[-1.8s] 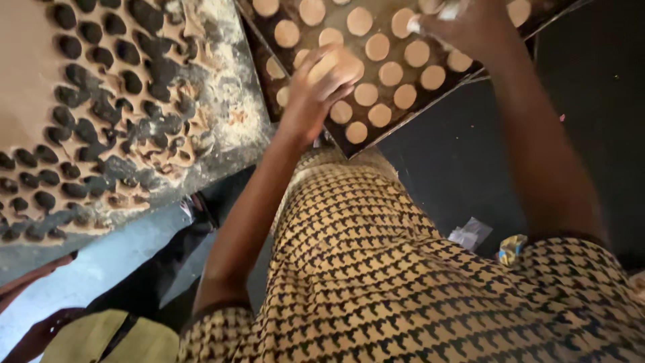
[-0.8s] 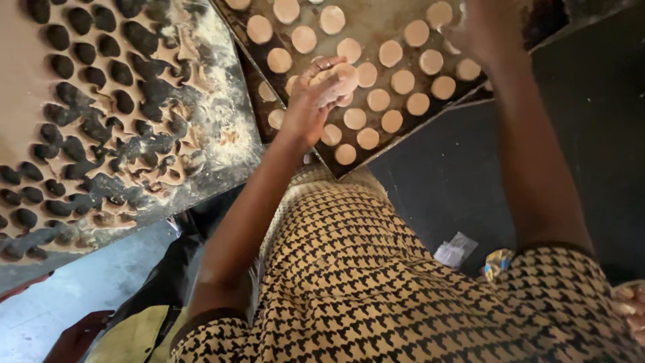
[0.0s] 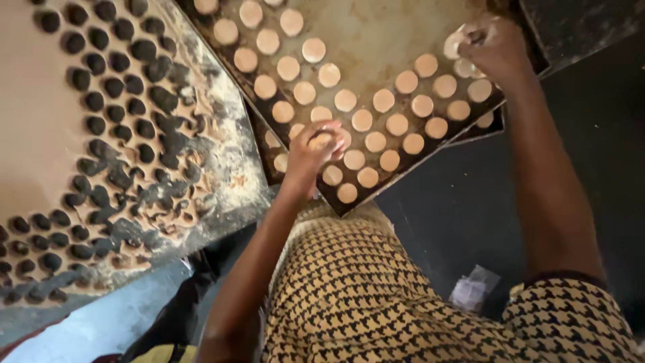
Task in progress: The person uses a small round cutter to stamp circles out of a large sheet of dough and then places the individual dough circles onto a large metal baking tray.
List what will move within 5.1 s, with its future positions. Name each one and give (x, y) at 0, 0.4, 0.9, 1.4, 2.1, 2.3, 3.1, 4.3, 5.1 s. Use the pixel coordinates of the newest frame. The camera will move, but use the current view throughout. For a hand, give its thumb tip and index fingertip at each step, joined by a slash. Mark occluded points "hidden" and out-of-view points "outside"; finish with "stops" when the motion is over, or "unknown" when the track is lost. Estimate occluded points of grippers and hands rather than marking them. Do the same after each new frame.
small round metal cutter: (477, 36) (478, 49) (422, 107) (357, 175) (468, 106) (515, 93) (360, 164) hidden (333, 102)
stack of dough circles: (322, 142) (313, 157) (314, 163) (332, 161) hidden hidden hidden hidden hidden
dough circle: (456, 45) (462, 56) (464, 56) (497, 37) stops
dough circle: hidden hidden hidden hidden (460, 100) (511, 83) (567, 70) stops
dough circle: hidden hidden hidden hidden hidden hidden (348, 160) (523, 68) (598, 46)
left hand: (339, 138)/(338, 126) (328, 152)/(327, 142) (323, 157)/(328, 150) (337, 153)/(345, 142) (318, 149)/(335, 150) (309, 150)/(325, 150) (327, 128)/(356, 127) (284, 155)/(309, 144) (298, 180)/(309, 160)
right hand: (457, 50)/(465, 34) (460, 70)/(465, 39) (457, 73)/(465, 41) (344, 191)/(347, 162) (448, 120)/(458, 97) (497, 98)/(516, 71) (349, 177)/(349, 143) (509, 84)/(522, 64) (353, 79)/(333, 77)

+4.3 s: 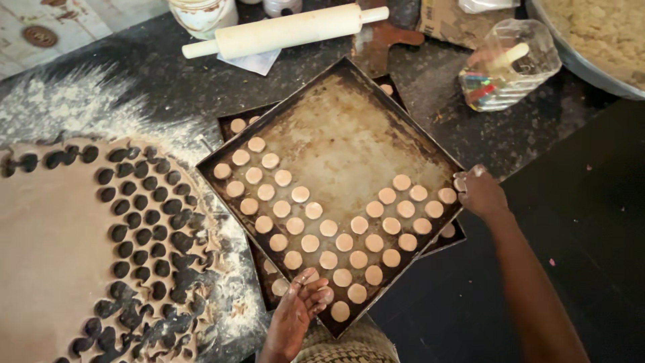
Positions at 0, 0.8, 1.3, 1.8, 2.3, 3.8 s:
small round metal cutter: hidden (322, 236) (220, 308) outside outside outside
dough circle: (460, 184) (474, 173) hidden hidden hidden hidden
left hand: (291, 285)/(312, 272) (306, 307)/(314, 287) outside/(221, 356) outside outside outside
right hand: (462, 193)/(465, 178) (332, 218)/(318, 219) (230, 296)/(219, 296) outside outside outside

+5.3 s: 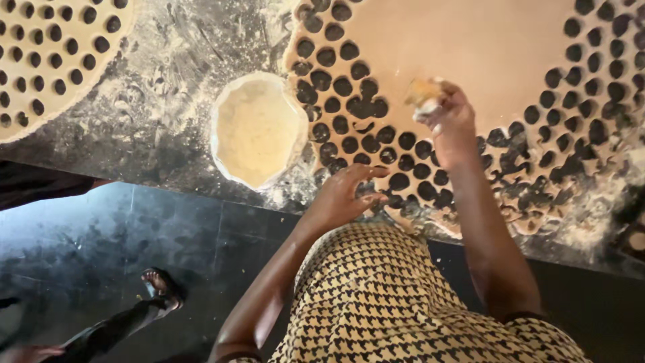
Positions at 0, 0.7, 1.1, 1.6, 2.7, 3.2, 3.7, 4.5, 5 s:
small round metal cutter: (424, 95) (399, 112) (417, 90) (359, 34) (369, 127) (374, 118) (417, 61) (376, 23) (359, 104)
left hand: (388, 199)/(387, 169) (370, 120)/(374, 91) (378, 143)/(375, 144) (361, 179)/(364, 155) (342, 117)/(364, 113) (346, 108)/(365, 110) (351, 110)/(356, 124) (356, 125)/(362, 131) (345, 101)/(358, 102)
right hand: (433, 102)/(433, 88) (424, 123)/(413, 94) (429, 110)/(432, 83) (362, 43)/(365, 18) (375, 138)/(381, 115) (375, 136)/(385, 112) (413, 76)/(434, 55) (383, 19)/(385, 6) (366, 113)/(372, 90)

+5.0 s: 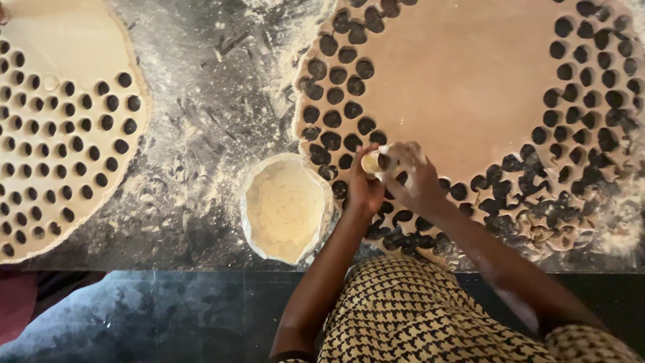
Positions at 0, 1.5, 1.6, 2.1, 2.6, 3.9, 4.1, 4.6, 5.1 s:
small round metal cutter: (376, 162) (408, 45) (428, 74) (431, 65) (403, 40) (425, 17) (441, 13) (446, 157) (493, 180)
stack of dough circles: hidden (372, 170) (373, 168) (392, 162) (381, 169) (391, 157) (390, 157) (401, 161) (409, 186)
left hand: (357, 153)/(370, 151) (364, 158)/(372, 155) (359, 155)/(373, 152) (381, 160)/(389, 147) (371, 164)/(381, 152) (380, 159)/(389, 143) (380, 155)/(384, 141) (388, 164)/(398, 145) (391, 185)/(410, 166)
right hand: (384, 170)/(386, 148) (417, 48)/(421, 33) (419, 89)/(431, 68) (429, 75)/(438, 50) (405, 39)/(406, 26) (422, 25)/(427, 6) (446, 10)/outside (440, 173)/(454, 148) (536, 196)/(515, 165)

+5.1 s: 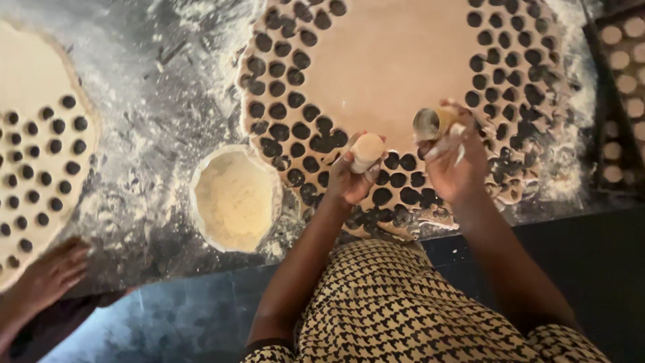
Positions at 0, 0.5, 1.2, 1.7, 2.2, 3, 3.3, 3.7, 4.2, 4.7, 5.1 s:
small round metal cutter: (433, 123) (502, 231) outside (613, 330) (625, 296) outside outside outside outside outside outside
stack of dough circles: (366, 151) (447, 195) (590, 283) hidden hidden outside outside outside outside outside outside
left hand: (348, 154)/(363, 132) (436, 196)/(448, 179) (586, 283)/(588, 268) (554, 266)/(557, 262) (621, 289)/(618, 285) outside outside outside outside outside outside
right hand: (473, 127)/(451, 105) (515, 217)/(508, 203) outside (632, 343)/(602, 310) (640, 295)/(617, 279) outside outside outside outside outside outside

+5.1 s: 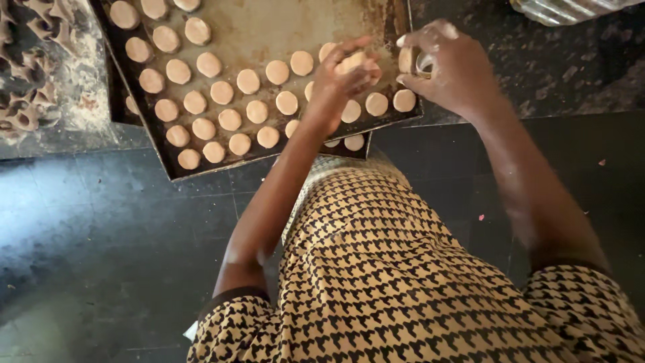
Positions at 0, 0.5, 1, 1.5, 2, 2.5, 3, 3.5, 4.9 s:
small round metal cutter: (424, 64) (399, 64) (373, 65) (351, 44) (339, 34) (334, 42) (342, 35) hidden (276, 76)
stack of dough circles: (352, 66) (281, 76) (332, 65) (270, 96) (253, 105) (285, 85) (280, 100) (223, 145) (221, 139)
dough circle: (406, 59) (397, 66) (383, 65) (369, 64) (369, 64) (369, 64) (369, 64) (369, 64) hidden
dough circle: hidden hidden (340, 67) (326, 48) (303, 46) (262, 60) (262, 60) (262, 60) hidden
dough circle: hidden hidden hidden hidden hidden hidden (308, 43) (321, 41) (303, 43)
left hand: (368, 65)/(365, 40) (282, 69)/(282, 52) (357, 65)/(347, 29) (274, 86)/(274, 73) (256, 93)/(256, 81) (267, 72)/(286, 51) (260, 79)/(280, 57) (195, 136)/(208, 108) (173, 156)/(196, 99)
right hand: (401, 80)/(404, 45) (397, 85)/(397, 51) (354, 93)/(352, 47) (352, 63)/(343, 27) (337, 57)/(330, 19) (320, 70)/(316, 32) (330, 63)/(323, 27) (346, 47)/(325, 15) (268, 98)/(254, 82)

